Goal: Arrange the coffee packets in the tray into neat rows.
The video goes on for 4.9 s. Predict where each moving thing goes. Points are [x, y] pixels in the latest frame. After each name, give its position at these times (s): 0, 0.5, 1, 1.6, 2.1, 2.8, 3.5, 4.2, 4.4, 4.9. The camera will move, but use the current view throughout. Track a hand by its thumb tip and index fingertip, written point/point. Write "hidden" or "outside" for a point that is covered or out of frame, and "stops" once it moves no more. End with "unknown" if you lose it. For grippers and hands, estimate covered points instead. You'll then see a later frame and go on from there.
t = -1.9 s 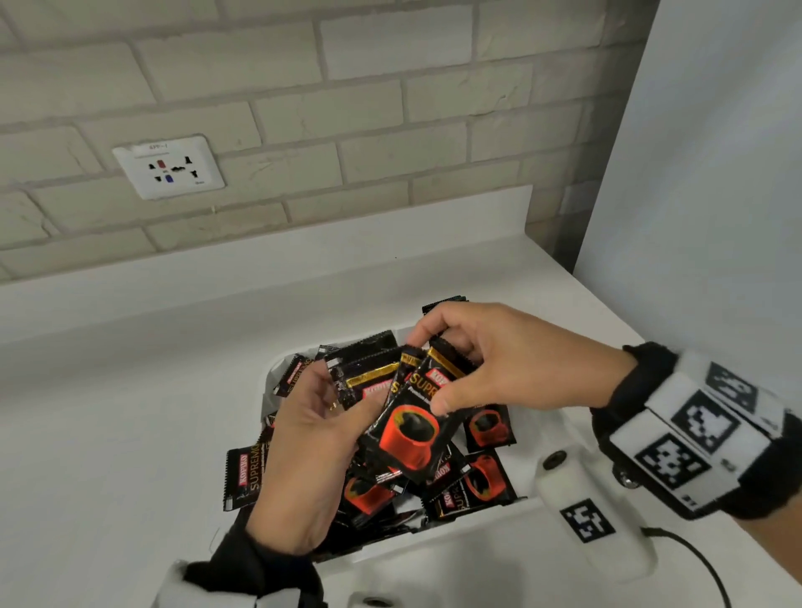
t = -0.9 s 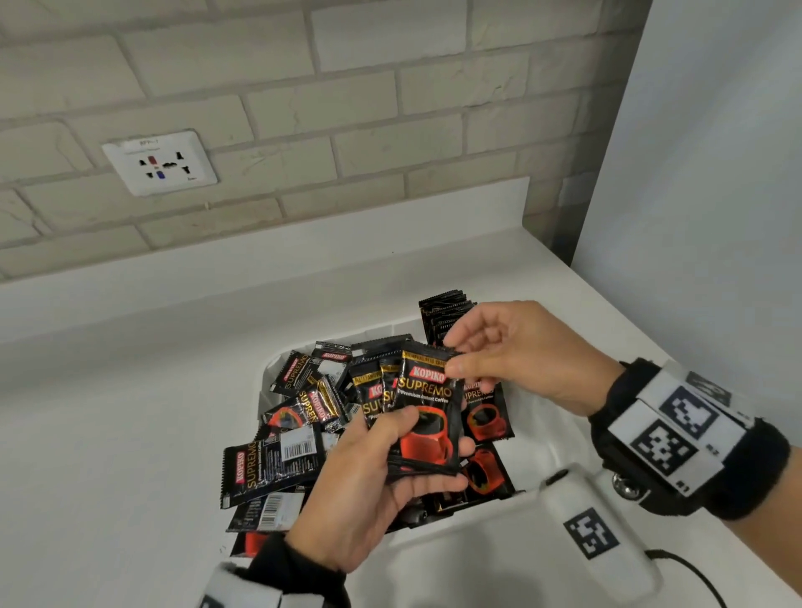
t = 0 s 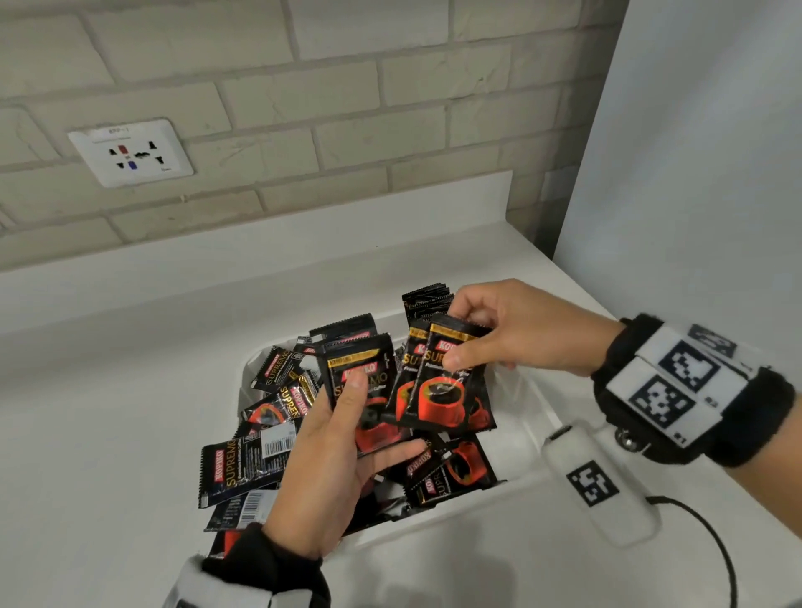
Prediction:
pair of black coffee packets: [441, 374] [460, 381] [461, 380] [464, 387] [464, 387] hidden hidden hidden hidden hidden
black Kopiko coffee packet: [365, 392] [343, 397] [347, 400] [366, 404] [429, 312] [479, 393] [467, 387] hidden hidden hidden
black Kopiko coffee packet: [342, 331] [310, 336] [314, 340] [328, 347] [352, 388] [317, 399] [379, 379] [466, 391] [469, 394] [468, 384]
left hand: [364, 373]/[384, 358] [338, 379]/[360, 369] [341, 380]/[362, 367] [364, 386]/[380, 377] [371, 387]/[399, 389] [274, 377]/[365, 365] [377, 395]/[390, 355] [460, 403]/[450, 395] [463, 408]/[452, 399] [446, 365]/[419, 333]
right hand: [439, 362]/[447, 336] [450, 368]/[443, 350] [449, 368]/[447, 329] [416, 329]/[421, 310] [444, 294]/[452, 287] [477, 374]/[483, 365] [465, 353]/[456, 340] [487, 342]/[475, 343] [480, 363]/[466, 357] [473, 358]/[475, 360]

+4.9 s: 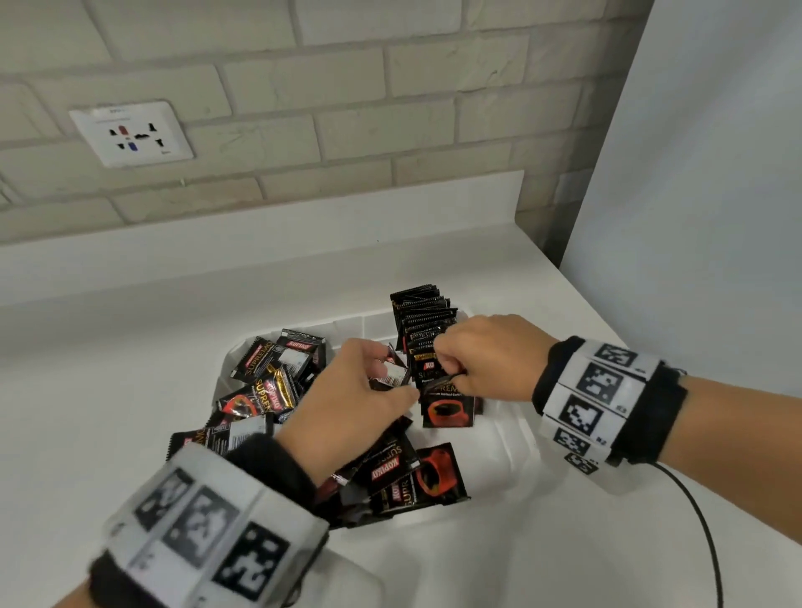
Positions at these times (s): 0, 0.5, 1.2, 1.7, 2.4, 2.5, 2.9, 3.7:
black Kopiko coffee packet: [446, 395] [446, 393] [430, 395] stops
left hand: [419, 375]/[395, 339] [441, 395]/[412, 350] [448, 384]/[415, 335] [426, 395]/[410, 315] [384, 356]/[385, 293] [356, 351]/[373, 309] [388, 417]/[399, 377] [388, 450]/[404, 373]
right hand: [454, 368]/[454, 371] [448, 363]/[449, 357] [449, 276]/[445, 302] [438, 264]/[423, 303] [465, 258]/[454, 264] [451, 300]/[435, 295] [427, 540]/[395, 487] [428, 539]/[394, 495]

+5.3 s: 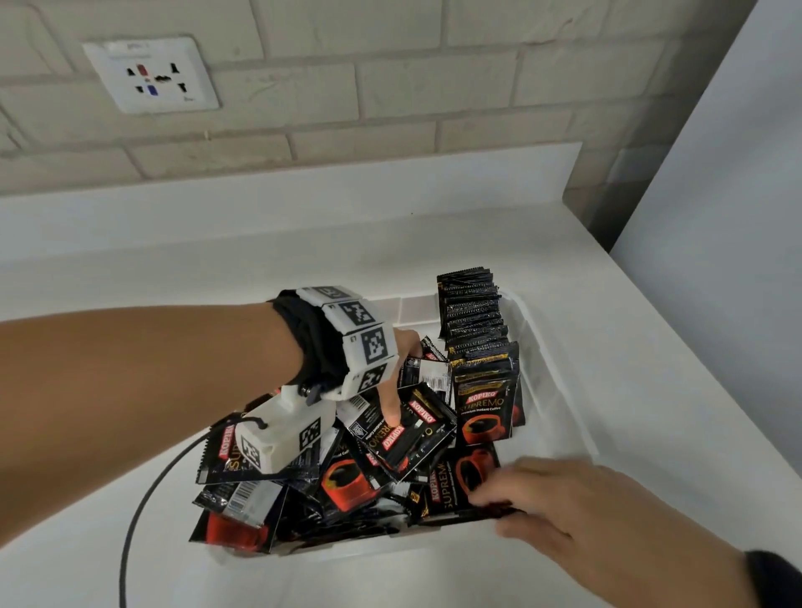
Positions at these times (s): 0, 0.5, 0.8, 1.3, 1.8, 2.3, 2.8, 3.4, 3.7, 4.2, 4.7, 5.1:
bunch of black coffee packets: [403, 407] [399, 386] [396, 373] [390, 351] [366, 367] [406, 435] [408, 435] [370, 371] [279, 290] [439, 398] [431, 411] [441, 413]
right hand: [470, 509]/[434, 474] [459, 410]/[442, 397] [458, 414]/[444, 397] [464, 415]/[450, 402] [460, 418]/[446, 399] [457, 423]/[446, 405] [457, 422]/[447, 403] [461, 428]/[448, 410] [465, 433]/[447, 414] [574, 471]/[506, 300] [466, 429]/[459, 382] [471, 409]/[539, 321]

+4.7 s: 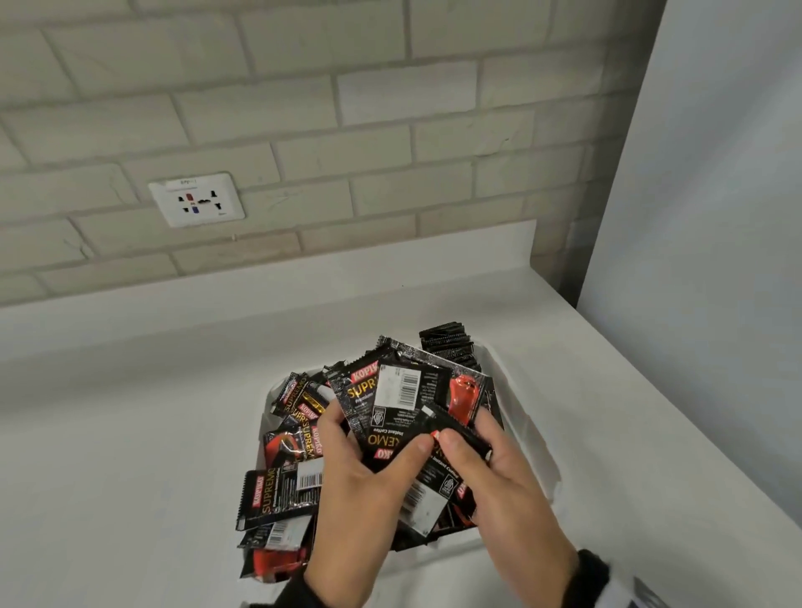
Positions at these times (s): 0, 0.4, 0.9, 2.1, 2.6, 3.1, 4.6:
bunch of black coffee packets: [414, 429] [422, 432] [388, 419] [409, 417] [395, 439] [403, 447] [335, 484]
left hand: [428, 445]/[380, 389] [439, 442]/[397, 385] [414, 421]/[370, 365] [406, 399]/[415, 374] [419, 414]/[322, 328] [401, 392]/[352, 355] [314, 414]/[378, 429]
right hand: [438, 437]/[427, 398] [445, 428]/[484, 354] [444, 421]/[428, 378] [398, 408]/[390, 369] [380, 430]/[367, 389] [376, 414]/[402, 338] [448, 373]/[446, 366]

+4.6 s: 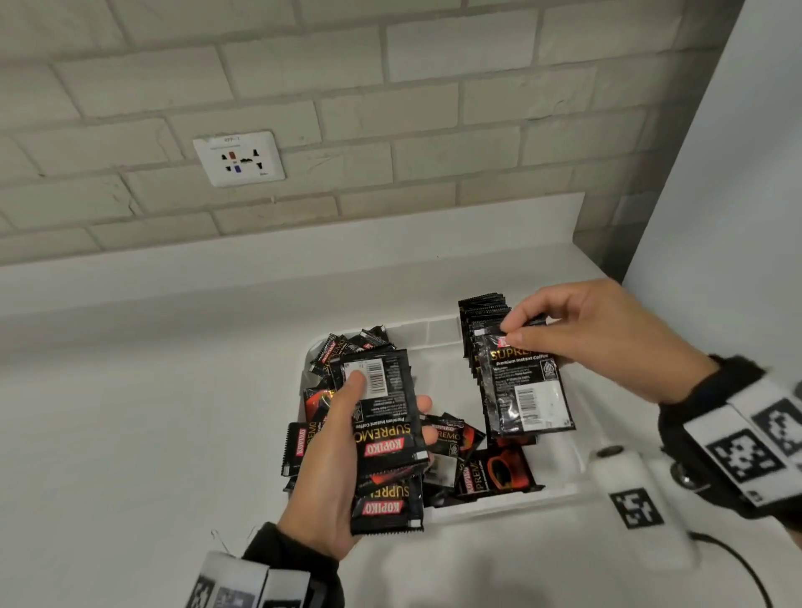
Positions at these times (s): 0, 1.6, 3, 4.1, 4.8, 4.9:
bunch of black coffee packets: [381, 439] [331, 404] [362, 403] [297, 402] [318, 408] [320, 408]
black Kopiko coffee packet: [526, 382] [426, 326] hidden [423, 350] hidden hidden
black Kopiko coffee packet: [380, 404] [330, 379] [415, 309] [429, 315] [424, 335] [424, 335]
black Kopiko coffee packet: hidden hidden [359, 367] [290, 367] [312, 375] [315, 376]
left hand: [362, 370]/[422, 390] [318, 351]/[362, 373] [357, 349]/[408, 370] [306, 347]/[337, 352] unknown
right hand: [499, 338]/[499, 330] [419, 314]/[412, 301] [427, 309]/[420, 317] [422, 296]/[419, 286] [418, 314]/[409, 307] [419, 312]/[408, 307]

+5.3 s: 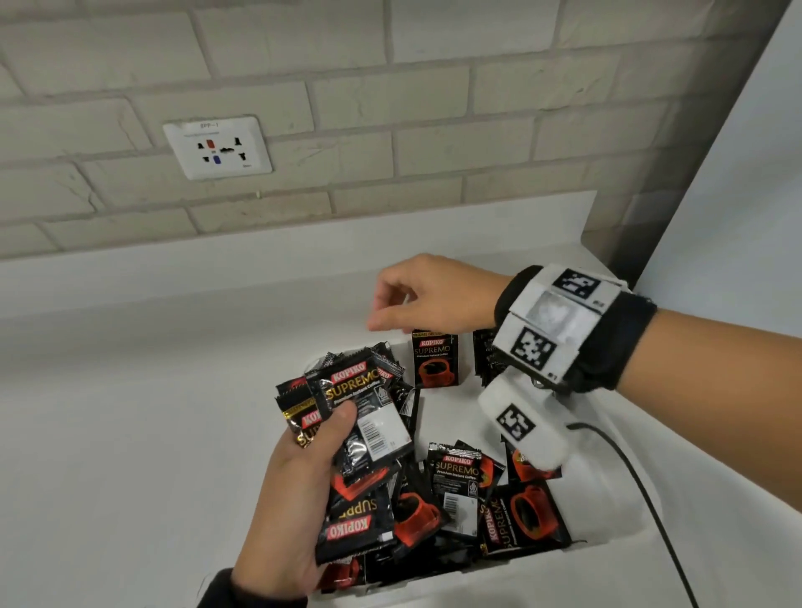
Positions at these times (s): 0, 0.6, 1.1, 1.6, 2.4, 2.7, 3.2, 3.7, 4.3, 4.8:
bunch of black coffee packets: [351, 451] [307, 465] [306, 460] [308, 461] [323, 462] [328, 463] [356, 459] [380, 474] [338, 475] [344, 476]
black Kopiko coffee packet: [361, 411] [440, 330] [442, 299] [431, 345] [434, 359] [438, 360] [439, 351] [439, 337] hidden hidden
black Kopiko coffee packet: [301, 416] [305, 442] [304, 437] [306, 440] [320, 441] [323, 442] [361, 434] [430, 466] [439, 356] [434, 358]
left hand: [359, 410]/[370, 393] [326, 413]/[355, 404] [329, 409]/[358, 410] [328, 410]/[355, 397] [348, 414]/[374, 413] [340, 415]/[373, 411] [358, 399]/[377, 380] [439, 443]/[438, 414] [323, 402]/[339, 418] [332, 405]/[370, 417]
right hand: [362, 323]/[372, 318] [447, 276]/[420, 288] [456, 266]/[437, 260] [424, 325]/[420, 309] [431, 326]/[430, 327] [434, 323]/[429, 319] [365, 413]/[375, 371] [420, 415]/[405, 394] [440, 325]/[433, 325] [441, 323]/[445, 328]

